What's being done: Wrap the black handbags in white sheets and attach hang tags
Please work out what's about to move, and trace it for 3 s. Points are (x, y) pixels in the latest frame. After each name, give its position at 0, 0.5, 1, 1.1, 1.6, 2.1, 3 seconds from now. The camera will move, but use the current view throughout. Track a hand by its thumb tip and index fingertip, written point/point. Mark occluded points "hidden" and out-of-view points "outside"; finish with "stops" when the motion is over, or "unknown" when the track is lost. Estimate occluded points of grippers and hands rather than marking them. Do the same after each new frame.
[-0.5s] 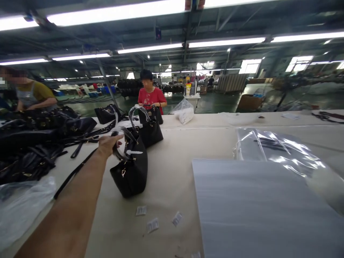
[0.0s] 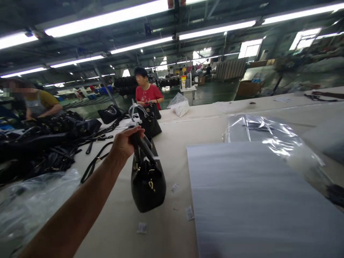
black handbag with gold emblem: (147, 179) (241, 239) (277, 219) (272, 212) (282, 208) (275, 201) (275, 201)
white wrapping sheet: (253, 201) (253, 201) (253, 201) (253, 201) (253, 201) outside (327, 223)
left hand: (138, 127)/(139, 127) outside outside outside outside/(343, 215) outside (306, 198)/(307, 190)

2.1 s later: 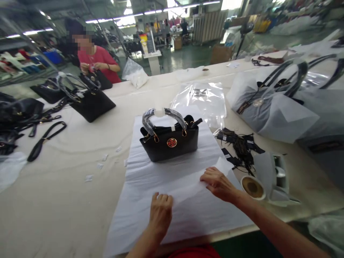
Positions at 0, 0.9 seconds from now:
white wrapping sheet: (175, 183) (172, 145)
left hand: (167, 201)/(172, 202) (158, 131)/(162, 126)
right hand: (206, 182)/(201, 184) (181, 121)/(182, 123)

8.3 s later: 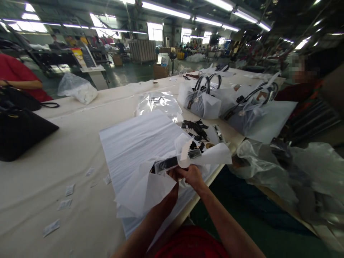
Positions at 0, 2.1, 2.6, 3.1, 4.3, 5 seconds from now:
white wrapping sheet: (150, 186) hidden hidden (173, 181) stops
black hang tag with string: hidden hidden (209, 130) (219, 134) (218, 175) (207, 180)
right hand: (174, 167)/(178, 174) (203, 133)/(203, 134) (207, 123)/(208, 124) (228, 129)/(225, 131) (228, 171)/(219, 167) (206, 168)/(204, 163)

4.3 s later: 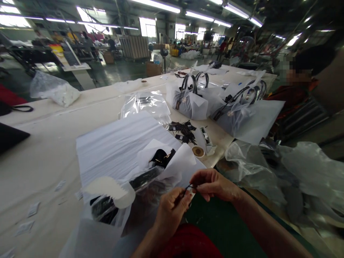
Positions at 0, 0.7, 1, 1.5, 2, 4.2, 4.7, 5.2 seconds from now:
black handbag with gold emblem: (137, 193) (137, 193) (137, 193) (137, 193) (146, 188) (143, 191) (144, 186) (144, 186)
white wrapping sheet: (153, 197) (153, 197) (153, 197) (153, 197) (118, 226) (108, 220) (99, 226) (99, 226)
black hang tag with string: (188, 195) (176, 201) (165, 199) (154, 215) (145, 218) (144, 221) (142, 229) (134, 245)
left hand: (191, 194)/(190, 203) (179, 199)/(178, 201) (166, 197)/(171, 201) (144, 228)/(148, 216) (132, 239)/(133, 218) (112, 220)/(120, 222) (128, 222)/(133, 221) unknown
right hand: (198, 191)/(191, 184) (175, 187)/(175, 179) (168, 197)/(165, 187) (158, 206)/(159, 210) (136, 205)/(142, 209) (128, 199)/(122, 198) (135, 209)/(135, 208) (131, 229)/(130, 213)

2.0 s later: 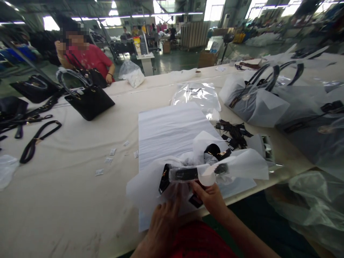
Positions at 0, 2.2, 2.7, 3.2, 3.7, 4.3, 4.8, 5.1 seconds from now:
white wrapping sheet: (159, 190) (158, 183) (154, 184) stops
black hang tag with string: (196, 199) (192, 200) (188, 205) (185, 215) (184, 193) (182, 183) stops
left hand: (177, 208)/(179, 192) (171, 185)/(175, 190) (176, 193)/(180, 194) unknown
right hand: (190, 184)/(191, 190) (177, 174)/(172, 171) (185, 186)/(184, 185) (184, 200)/(181, 187) (185, 182)/(186, 181) (185, 183)/(177, 183) (178, 201)/(173, 194) (178, 207)/(175, 195)

